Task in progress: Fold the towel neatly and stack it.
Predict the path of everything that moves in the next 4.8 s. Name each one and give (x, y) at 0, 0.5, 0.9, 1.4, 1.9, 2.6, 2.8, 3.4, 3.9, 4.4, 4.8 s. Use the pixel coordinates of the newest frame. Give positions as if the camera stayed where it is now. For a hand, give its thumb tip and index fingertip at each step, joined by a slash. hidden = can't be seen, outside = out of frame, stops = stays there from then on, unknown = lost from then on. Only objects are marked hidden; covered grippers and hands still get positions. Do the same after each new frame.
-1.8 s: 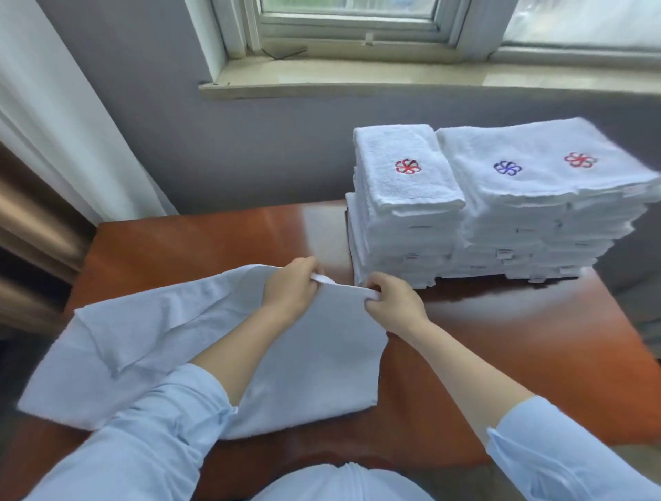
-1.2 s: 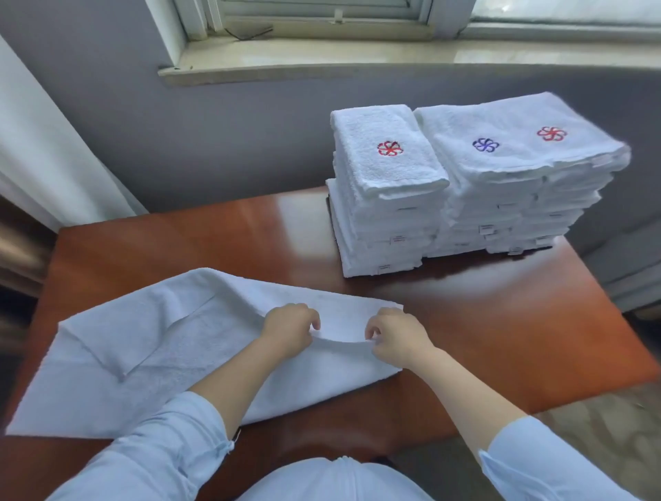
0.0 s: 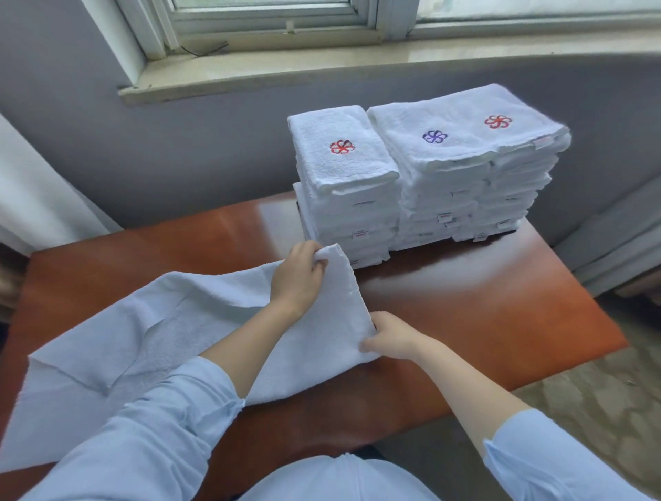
white towel with red flower emblem: (196, 346) (235, 353) (249, 349) (249, 349) (248, 356) (239, 355) (240, 358) (244, 360) (241, 360) (234, 365) (237, 370)
left hand: (320, 258)/(319, 261) (349, 325)/(360, 316) (267, 343)/(277, 332) (115, 388)/(133, 366) (100, 381)/(119, 352) (74, 325)/(80, 312) (76, 337)/(90, 311) (77, 367)/(93, 341) (66, 337)/(85, 336) (56, 367)/(55, 373) (78, 375)/(72, 387)
right hand: (367, 346)/(366, 344) (414, 351)/(423, 322) (306, 338)/(303, 312) (177, 368)/(164, 348) (138, 359)/(146, 360) (92, 343)/(80, 342) (125, 340)/(117, 339) (169, 349)/(161, 338) (170, 327)/(166, 324) (160, 355)/(155, 355) (162, 381)/(156, 371)

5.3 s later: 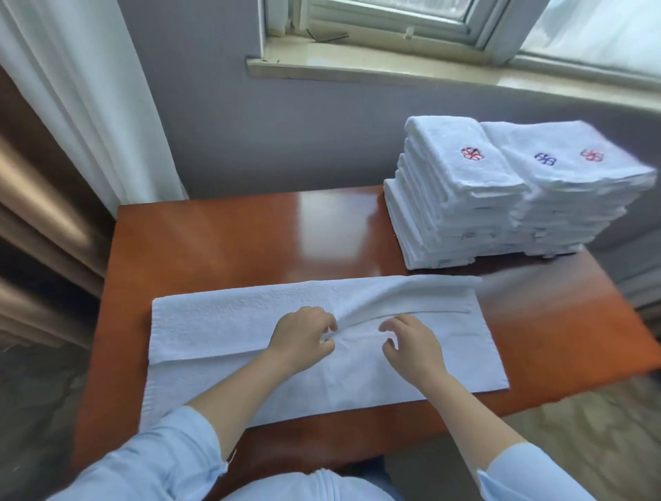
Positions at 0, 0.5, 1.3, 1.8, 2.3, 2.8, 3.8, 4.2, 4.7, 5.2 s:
white towel with red flower emblem: (320, 346) (334, 345) (352, 342) (348, 343) (354, 350) (365, 378) (365, 340) (376, 336) (380, 336) (347, 334)
left hand: (330, 333)/(336, 325) (396, 316)/(405, 302) (415, 337)/(419, 327) (421, 354)/(412, 316) (434, 419)/(409, 359) (403, 440)/(406, 419) (408, 314)/(407, 315) (409, 315)/(398, 309) (283, 323)/(281, 329) (193, 324)/(207, 317)
right hand: (390, 338)/(381, 328) (475, 314)/(458, 302) (487, 330)/(478, 325) (460, 349)/(448, 316) (485, 405)/(462, 366) (529, 446)/(515, 431) (499, 335)/(488, 318) (456, 330)/(440, 316) (355, 328)/(339, 318) (291, 339)/(287, 310)

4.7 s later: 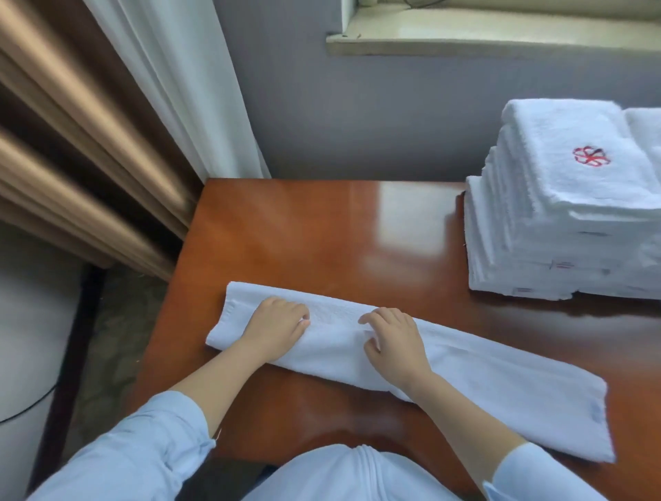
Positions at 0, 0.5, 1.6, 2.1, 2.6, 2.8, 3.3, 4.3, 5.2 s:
white towel with red flower emblem: (403, 356) (365, 345) (358, 346) (380, 350) (386, 354) (373, 351) (330, 334) (315, 328) (314, 344)
left hand: (306, 315)/(306, 320) (234, 294)/(244, 291) (434, 388)/(446, 360) (512, 408)/(520, 386) (566, 396)/(558, 368) (553, 372)/(534, 353) (370, 333)/(381, 323) (343, 340)/(354, 305) (275, 346)/(271, 316)
right hand: (377, 341)/(363, 324) (312, 332)/(315, 303) (503, 407)/(524, 371) (569, 411)/(564, 358) (558, 383)/(563, 377) (543, 352)/(524, 348) (434, 354)/(419, 327) (367, 353)/(382, 319) (348, 343)/(313, 307)

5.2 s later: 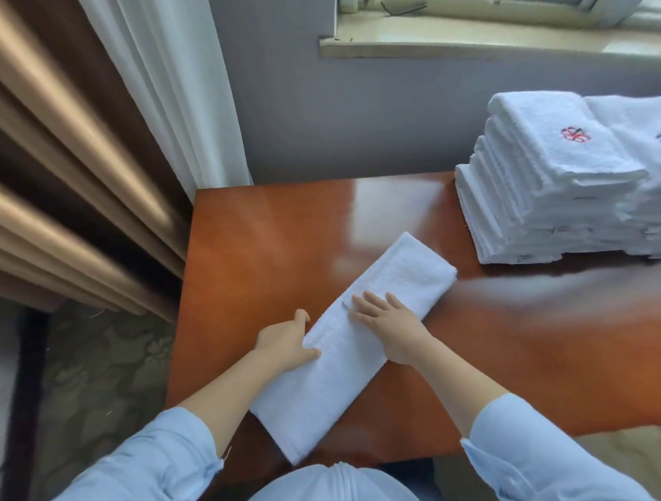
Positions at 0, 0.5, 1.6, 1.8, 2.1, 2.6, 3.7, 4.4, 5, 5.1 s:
white towel with red flower emblem: (351, 341) (366, 349) (389, 372) (386, 354) (397, 321) (398, 307) (377, 337) (364, 343) (367, 379) (363, 380)
left hand: (319, 349)/(305, 321) (332, 392)/(313, 372) (329, 419)/(347, 392) (363, 344)/(359, 341) (403, 276)/(400, 276) (399, 254)/(391, 257) (385, 280)/(386, 285) (411, 366)/(410, 324) (369, 387)/(375, 358) (361, 375)/(356, 343)
right hand: (390, 332)/(349, 304) (371, 422)/(347, 387) (407, 422)/(396, 420) (428, 368)/(418, 365) (445, 303)/(426, 278) (449, 277)/(443, 276) (422, 321)/(443, 324) (461, 362)/(451, 344) (412, 365)/(402, 323) (403, 356)/(393, 317)

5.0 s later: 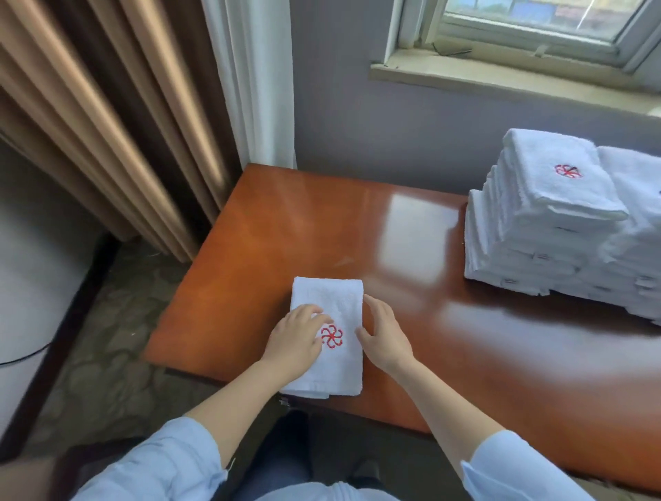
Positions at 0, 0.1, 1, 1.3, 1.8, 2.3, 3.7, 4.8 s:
white towel with red flower emblem: (325, 337) (323, 337) (328, 330) (327, 331) (342, 384) (381, 445) outside (570, 159)
left hand: (319, 331)/(332, 312) (316, 321)/(321, 297) (325, 338)/(328, 279) (319, 335)/(298, 291) (307, 407)/(307, 347) (340, 477)/(354, 393) outside (542, 179)/(537, 141)
right hand: (361, 328)/(366, 294) (357, 318)/(359, 287) (356, 304)/(366, 275) (350, 334)/(352, 306) (375, 404)/(373, 351) (419, 497)/(412, 401) outside (606, 185)/(584, 149)

